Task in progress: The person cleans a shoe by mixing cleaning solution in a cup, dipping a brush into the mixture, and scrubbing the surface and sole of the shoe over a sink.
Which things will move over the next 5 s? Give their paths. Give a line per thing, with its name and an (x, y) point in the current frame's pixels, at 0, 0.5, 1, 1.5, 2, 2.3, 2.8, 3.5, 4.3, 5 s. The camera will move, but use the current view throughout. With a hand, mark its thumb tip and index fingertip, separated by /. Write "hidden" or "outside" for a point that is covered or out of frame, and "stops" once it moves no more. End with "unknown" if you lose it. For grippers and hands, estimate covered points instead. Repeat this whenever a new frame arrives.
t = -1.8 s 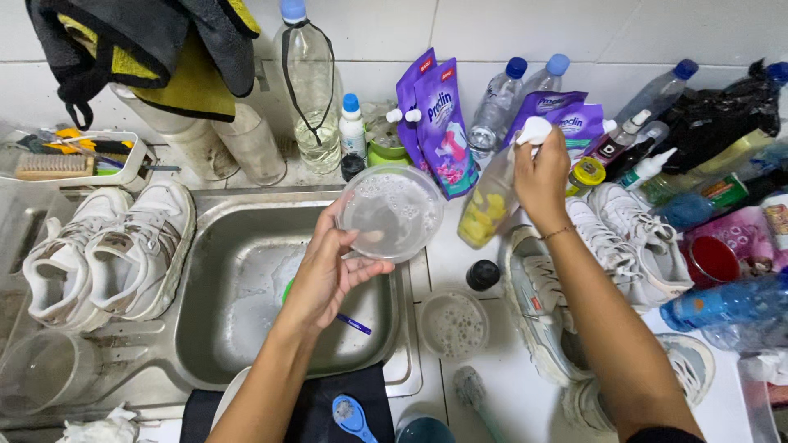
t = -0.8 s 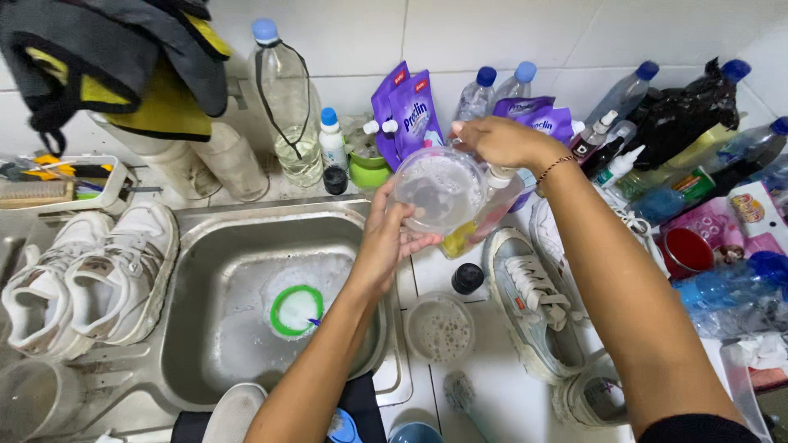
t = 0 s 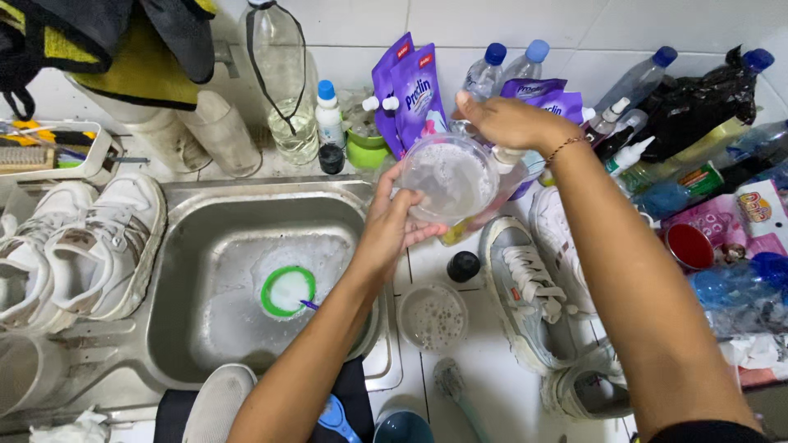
clear plastic cup with thin suds: (447, 181) (448, 185) (452, 196) (420, 244) (419, 251) stops
clear plastic cup with thick foam: (433, 317) (433, 317) (433, 317) (433, 317) (433, 317) (433, 317) (433, 317) (434, 317) (432, 236) (447, 184)
left hand: (415, 195)/(404, 165) (416, 195)/(405, 166) (418, 203)/(407, 171) (390, 253)/(388, 225) (390, 263)/(396, 243) (388, 251)/(397, 254) (393, 259)/(388, 282) (404, 320)/(402, 325) (404, 251)/(399, 210) (419, 199)/(416, 169)
right hand: (451, 91)/(462, 130) (452, 92)/(462, 134) (461, 92)/(467, 134) (480, 99)/(484, 133) (481, 102)/(474, 128) (480, 102)/(473, 129) (481, 108)/(474, 135) (479, 119)/(483, 149) (463, 113)/(459, 120) (455, 106)/(451, 121)

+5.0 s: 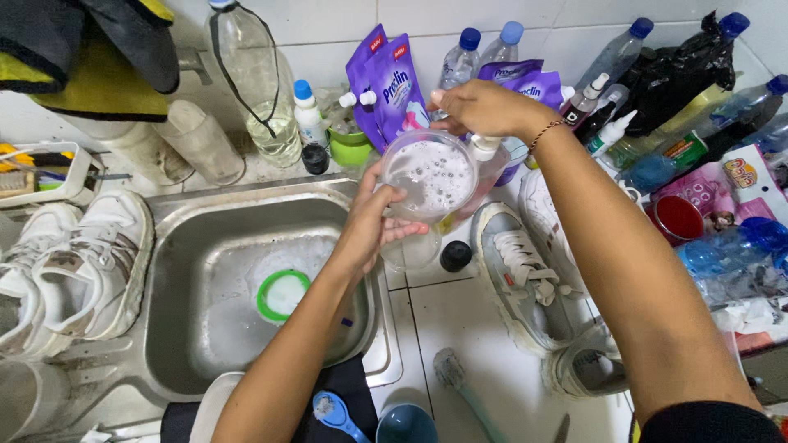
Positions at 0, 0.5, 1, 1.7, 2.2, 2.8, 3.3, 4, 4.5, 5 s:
right hand: (431, 96)/(429, 111) (428, 87)/(429, 103) (429, 90)/(458, 134) (430, 84)/(458, 126) (427, 93)/(446, 124) (436, 81)/(435, 111) (438, 80)/(452, 126) (436, 81)/(453, 129) (439, 79)/(469, 136) (434, 96)/(458, 124)

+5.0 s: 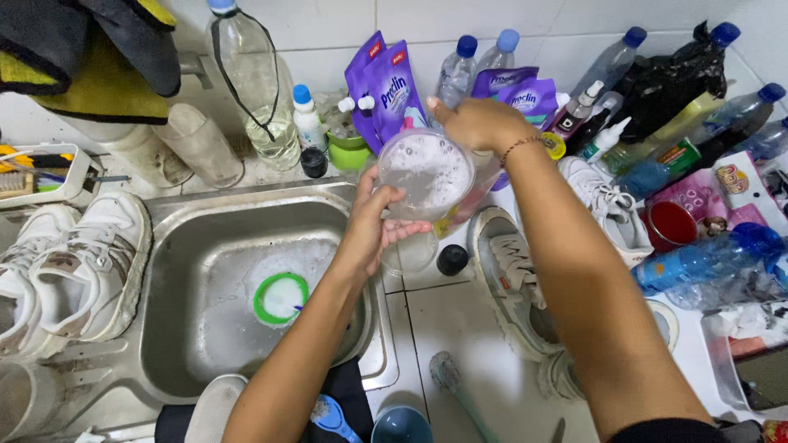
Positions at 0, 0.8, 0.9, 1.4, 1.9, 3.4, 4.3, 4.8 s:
left hand: (402, 189)/(389, 161) (403, 192)/(389, 164) (403, 193)/(390, 164) (399, 202)/(395, 176) (401, 204)/(395, 174) (402, 194)/(388, 168) stops
right hand: (431, 101)/(454, 128) (429, 87)/(461, 100) (429, 94)/(457, 93) (429, 144)/(429, 141) (424, 67)/(419, 62) (411, 93)/(432, 129) (424, 90)/(437, 121) (425, 89)/(441, 122)

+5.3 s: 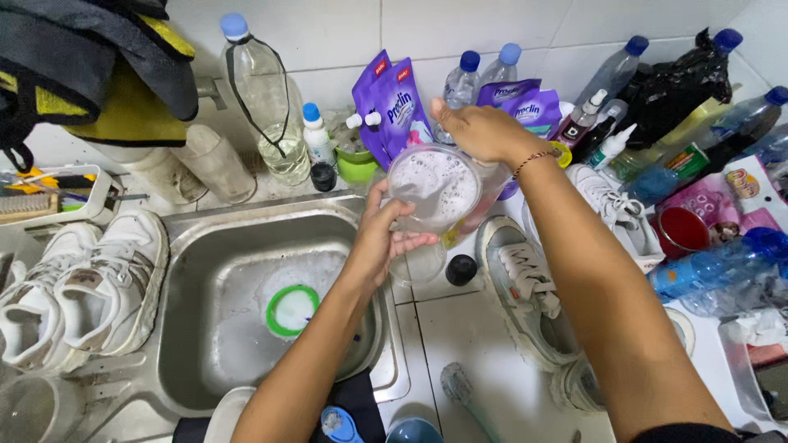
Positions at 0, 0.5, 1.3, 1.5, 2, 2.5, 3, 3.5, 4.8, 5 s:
clear plastic cup with thick foam: (433, 188) (433, 191) (433, 187) (435, 192) (424, 220) (422, 324) (438, 325) stops
clear pump bottle with yellow label: (488, 196) (488, 196) (488, 196) (488, 196) (488, 196) (488, 196) (488, 196) (469, 208) (480, 188) (483, 208)
purple Proclin pouch: (401, 111) (401, 111) (401, 111) (401, 111) (401, 111) (401, 111) (401, 111) (401, 111) (446, 141) (447, 138)
small white screw cap: (373, 119) (373, 119) (373, 119) (373, 119) (373, 119) (373, 119) (373, 119) (373, 119) (428, 129) (424, 115)
left hand: (412, 206)/(397, 178) (413, 205)/(400, 177) (412, 210)/(398, 181) (414, 212)/(399, 184) (401, 244)/(388, 210) (400, 354)/(401, 310) (419, 348)/(417, 308) (415, 338)/(406, 314) (436, 126)/(420, 132) (436, 109)/(419, 122)
right hand: (430, 97)/(442, 133) (430, 100)/(448, 137) (427, 106)/(444, 143) (428, 96)/(448, 133) (431, 109)/(443, 140) (434, 120)/(444, 134) (436, 165)/(465, 106) (449, 221)/(510, 158) (453, 210)/(511, 155) (470, 214)/(537, 184)

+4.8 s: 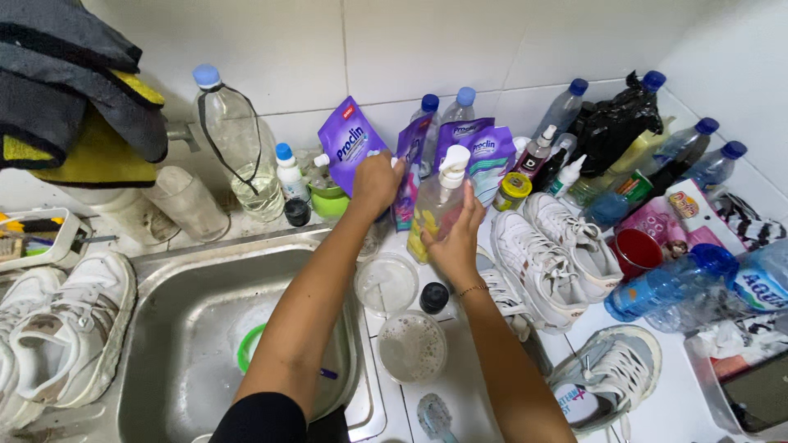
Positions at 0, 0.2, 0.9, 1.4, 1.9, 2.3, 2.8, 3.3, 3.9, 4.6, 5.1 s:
clear pump bottle with yellow label: (437, 212) (403, 286) stops
purple Proclin pouch: (410, 172) (408, 169) (386, 317) (448, 361) (485, 371) (493, 344) (477, 317) (473, 310) (471, 310) (467, 307) (469, 303)
small white screw cap: (395, 162) (390, 150) (218, 382) (286, 424) (319, 363) (235, 430) outside outside outside outside outside
left hand: (403, 160)/(389, 166) (400, 144)/(386, 156) (296, 368)/(224, 347) (306, 417)/(320, 367) (329, 326)/(324, 374) (234, 393)/(260, 423) (197, 430)/outside (185, 441)/outside outside (174, 440)/outside (191, 438)/(222, 436)
right hand: (422, 236)/(470, 183) (436, 239)/(494, 208) (392, 362)/(391, 319) (449, 442)/(460, 400) (487, 439)/(490, 416) (497, 399)/(530, 377) (484, 373)/(524, 349) (479, 365)/(516, 344) (479, 364)/(515, 341) (478, 360)/(512, 339) (476, 357)/(509, 333)

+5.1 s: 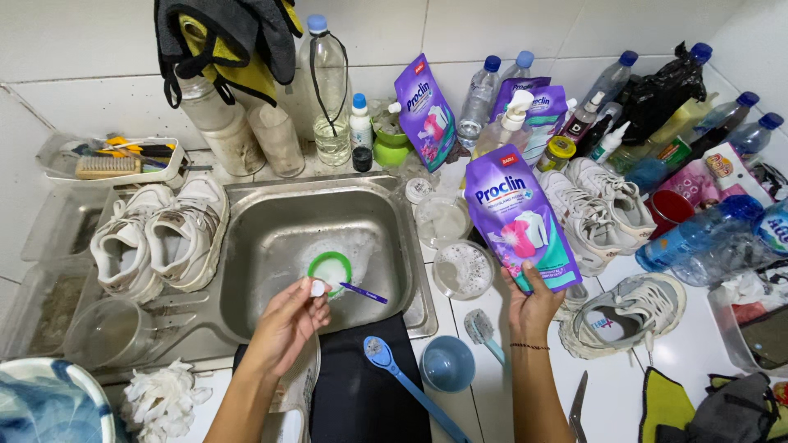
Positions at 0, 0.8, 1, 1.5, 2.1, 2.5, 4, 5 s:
purple Proclin pouch: (520, 221) (518, 221) (519, 221) (514, 211) (518, 210) (523, 209) (459, 121) (472, 137)
small white screw cap: (318, 288) (367, 240) (388, 212) (447, 177) (453, 169) (464, 166) hidden (471, 130)
left hand: (308, 283)/(327, 288) (365, 243)/(368, 234) (389, 216)/(387, 207) (448, 183)/(451, 174) (455, 170)/(456, 177) (469, 155)/(460, 170) (462, 84)/(458, 83) (375, 178)/(371, 189)
right hand: (524, 263)/(552, 249) (528, 259)/(556, 254) (529, 258)/(556, 253) (521, 255)/(523, 253) (520, 255)/(529, 243) (528, 255)/(528, 241) (541, 255)/(529, 239) (514, 332)/(512, 315)

